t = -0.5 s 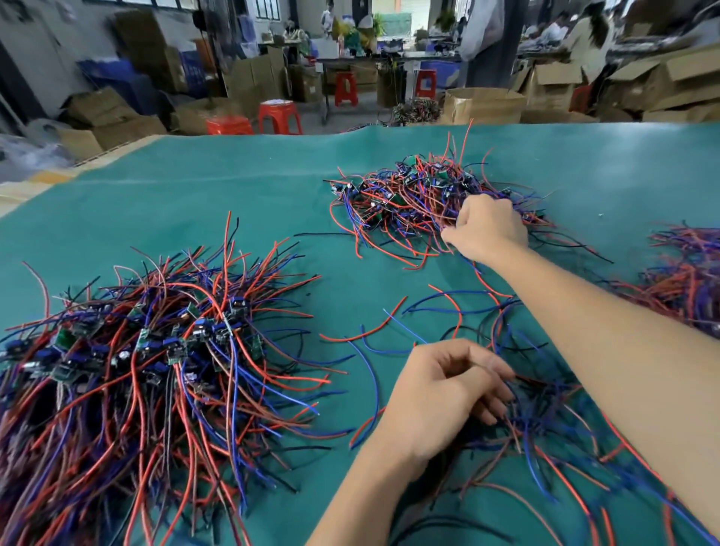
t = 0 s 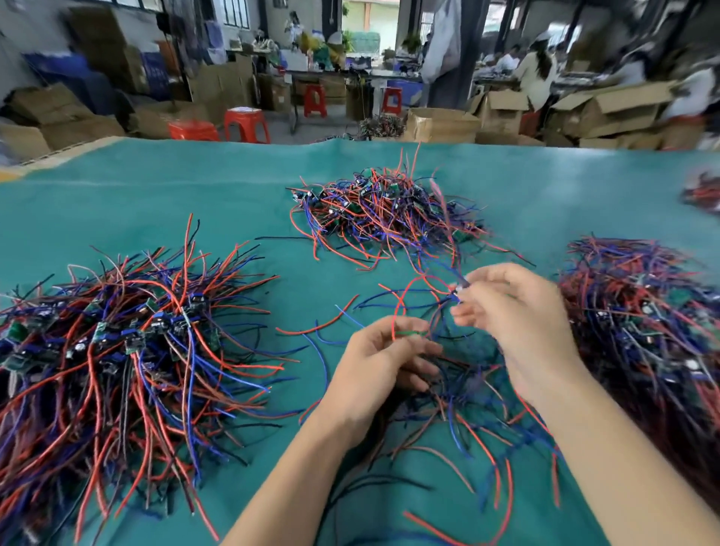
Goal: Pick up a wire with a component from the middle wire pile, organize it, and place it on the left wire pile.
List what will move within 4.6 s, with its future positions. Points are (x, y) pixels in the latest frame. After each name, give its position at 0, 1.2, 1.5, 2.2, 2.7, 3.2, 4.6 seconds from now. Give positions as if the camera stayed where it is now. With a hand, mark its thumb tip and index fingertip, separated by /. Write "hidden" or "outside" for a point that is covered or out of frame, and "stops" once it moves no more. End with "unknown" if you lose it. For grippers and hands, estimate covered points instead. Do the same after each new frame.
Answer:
small circuit board with red, blue and black wires: (456, 290) (450, 327) (446, 333) (433, 342) (451, 363) (435, 340) (569, 310)
left hand: (420, 342)/(431, 332) (423, 352)/(437, 342) (431, 329)/(439, 329) (452, 357)/(434, 354) (461, 381)/(446, 374) (438, 356)/(443, 356) (461, 387)/(476, 403)
right hand: (463, 294)/(466, 288) (458, 320)/(454, 317) (453, 327)/(456, 325) (436, 331)/(435, 340) (513, 297)/(515, 301) (422, 331)/(415, 331) (570, 281)/(568, 288)

